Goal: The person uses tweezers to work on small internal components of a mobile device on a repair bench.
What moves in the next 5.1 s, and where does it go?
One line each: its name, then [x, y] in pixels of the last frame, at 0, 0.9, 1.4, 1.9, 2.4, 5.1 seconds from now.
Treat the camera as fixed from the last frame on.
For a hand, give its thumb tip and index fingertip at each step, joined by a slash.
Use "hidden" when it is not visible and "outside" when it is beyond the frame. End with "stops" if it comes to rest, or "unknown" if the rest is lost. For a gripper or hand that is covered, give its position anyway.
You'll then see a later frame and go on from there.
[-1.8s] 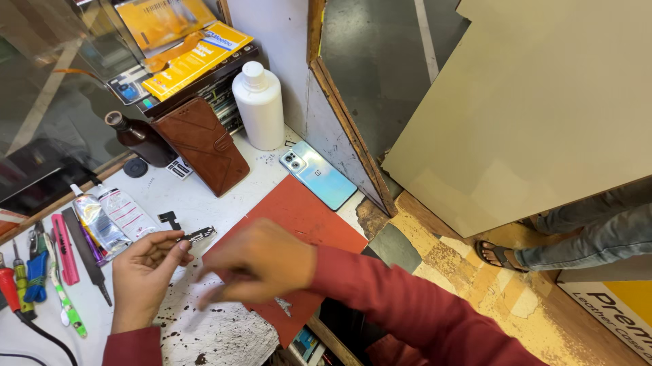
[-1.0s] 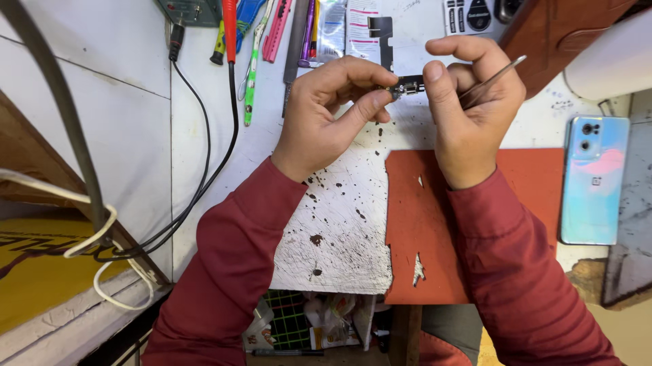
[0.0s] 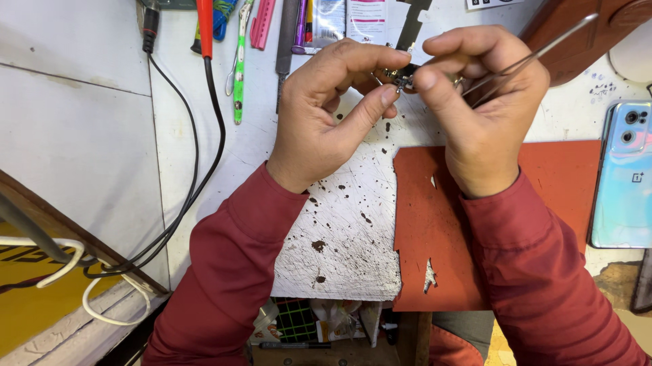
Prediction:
small black circuit board with flex cable: [407, 71] [399, 66] [398, 66] [393, 73] [391, 78] hidden
long metal tweezers: [520, 64] [511, 65] [483, 71] [460, 75] [450, 80] [372, 39]
left hand: [394, 93]/[398, 67] [387, 94]/[376, 39] [380, 89]/[368, 28] [376, 92]/[364, 44] [369, 95]/[360, 46] unknown
right hand: [424, 62]/[439, 52] [412, 76]/[437, 59] [396, 74]/[412, 63] [385, 89]/[401, 81] [378, 95]/[392, 87] [365, 56]/[367, 23]

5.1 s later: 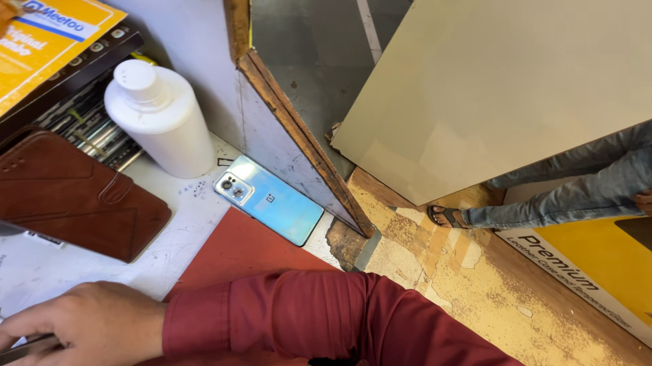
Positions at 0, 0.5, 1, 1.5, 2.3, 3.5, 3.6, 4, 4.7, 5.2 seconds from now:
long metal tweezers: [25, 349] [21, 361] [7, 360] outside outside outside outside outside outside outside
right hand: [31, 365]/[9, 347] outside/[3, 359] outside outside outside outside outside outside outside outside

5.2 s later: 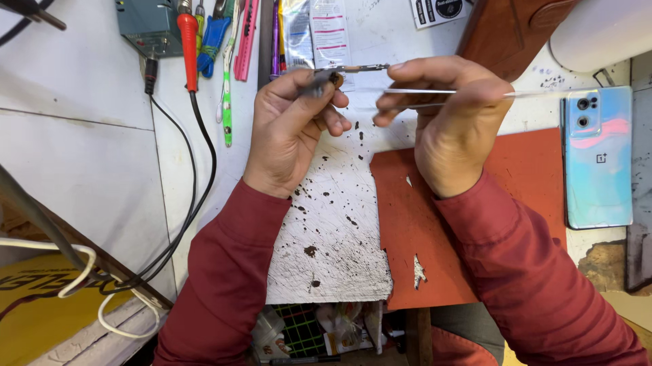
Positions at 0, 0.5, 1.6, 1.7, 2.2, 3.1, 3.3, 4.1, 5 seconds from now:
small black circuit board with flex cable: [338, 73] [350, 65] [341, 69] [341, 69] [344, 74] [339, 68] [341, 68] [342, 71] [348, 62]
long metal tweezers: [448, 94] [442, 103] [433, 95] [434, 94] [439, 96] [437, 100] [441, 84] [449, 88] [443, 92]
left hand: [321, 90]/[332, 81] [333, 93]/[342, 85] [329, 93]/[338, 86] [330, 94]/[339, 88] [334, 98]/[341, 91] [332, 95]/[339, 90] [334, 95]/[342, 91] [336, 96]/[343, 90] [338, 92]/[347, 80]
right hand: [491, 91]/[406, 88] [371, 95]/[392, 65] [371, 92]/[391, 71] [369, 91]/[389, 73] [366, 95]/[388, 82] [368, 93]/[389, 78] [372, 86]/[391, 67] [373, 89]/[392, 77] [373, 89]/[387, 73]

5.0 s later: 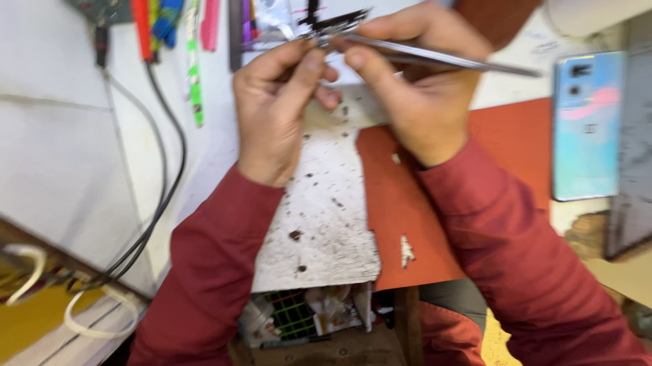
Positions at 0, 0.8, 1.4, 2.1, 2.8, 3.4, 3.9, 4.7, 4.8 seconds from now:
small black circuit board with flex cable: [324, 24] [278, 19] [284, 15] [297, 28] [340, 55] [337, 22] [331, 15] outside outside
long metal tweezers: [433, 56] [401, 77] [407, 83] [417, 82] [413, 51] [407, 15] [401, 10] outside outside
left hand: [314, 60]/[324, 46] [261, 55]/[271, 65] [282, 56]/[290, 57] [290, 65]/[298, 62] [329, 81]/[337, 71] [326, 51]/[338, 49] [321, 42]/[329, 34] outside outside
right hand: [354, 54]/[369, 35] [357, 75]/[357, 50] [355, 79]/[360, 65] [360, 76]/[364, 69] [349, 71]/[346, 62] [348, 42]/[346, 38] [346, 35]/[340, 22] outside/[378, 8] outside/[383, 15]

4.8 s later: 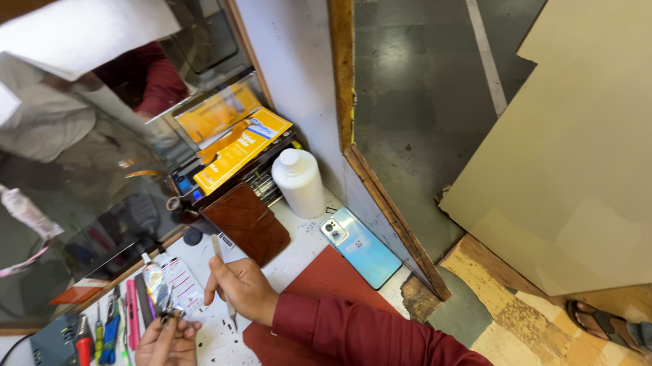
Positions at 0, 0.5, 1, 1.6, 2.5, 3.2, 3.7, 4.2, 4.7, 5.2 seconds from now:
small black circuit board with flex cable: [166, 305] [145, 321] [164, 319] [165, 318] [163, 318] [167, 315] [164, 317] [169, 318] [167, 317] [169, 311]
long metal tweezers: [223, 274] [217, 280] [220, 291] [221, 293] [219, 299] [224, 298] [223, 297] [224, 298] [226, 297] [228, 294]
left hand: [167, 324]/[169, 318] [155, 324]/[161, 317] [170, 323]/[175, 313] [174, 323]/[177, 313] [175, 321]/[173, 308] [177, 320]/[183, 314] [174, 321]/[182, 315] [177, 321]/[179, 311] [179, 321]/[184, 313] [180, 317]/[187, 314]
right hand: [213, 262]/[207, 301] [202, 303]/[200, 295] [202, 306]/[207, 303] [202, 308]/[209, 306] [199, 313]/[205, 309] [200, 309]/[209, 307] stops

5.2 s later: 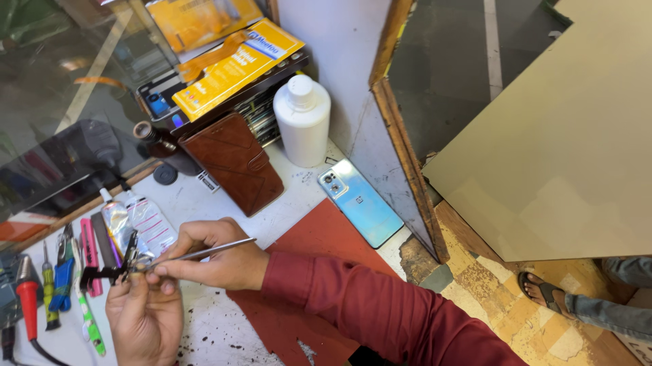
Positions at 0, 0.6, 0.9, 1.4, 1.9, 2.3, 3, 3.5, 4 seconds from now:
small black circuit board with flex cable: [120, 267] [154, 265] [152, 266] [153, 265] [151, 267] [156, 267] [157, 270] [133, 278] [144, 263]
long metal tweezers: [201, 253] [221, 256] [219, 261] [220, 261] [218, 261] [219, 262] [238, 253] [203, 275] [204, 245]
left hand: [134, 275]/[144, 272] [162, 277]/[167, 275] [161, 276]/[167, 273] [163, 276]/[168, 271] [162, 276]/[168, 273] [163, 276]/[169, 271] [170, 279]/[165, 270] [142, 297]/[148, 294] [135, 310]/[148, 300]
right hand: [167, 269]/[179, 266] [185, 268]/[199, 261] [183, 271]/[201, 264] [184, 269]/[200, 264] [184, 269]/[200, 260] [184, 272]/[201, 264] [195, 266]/[200, 262] [177, 291]/[176, 279] [178, 259]/[191, 262]

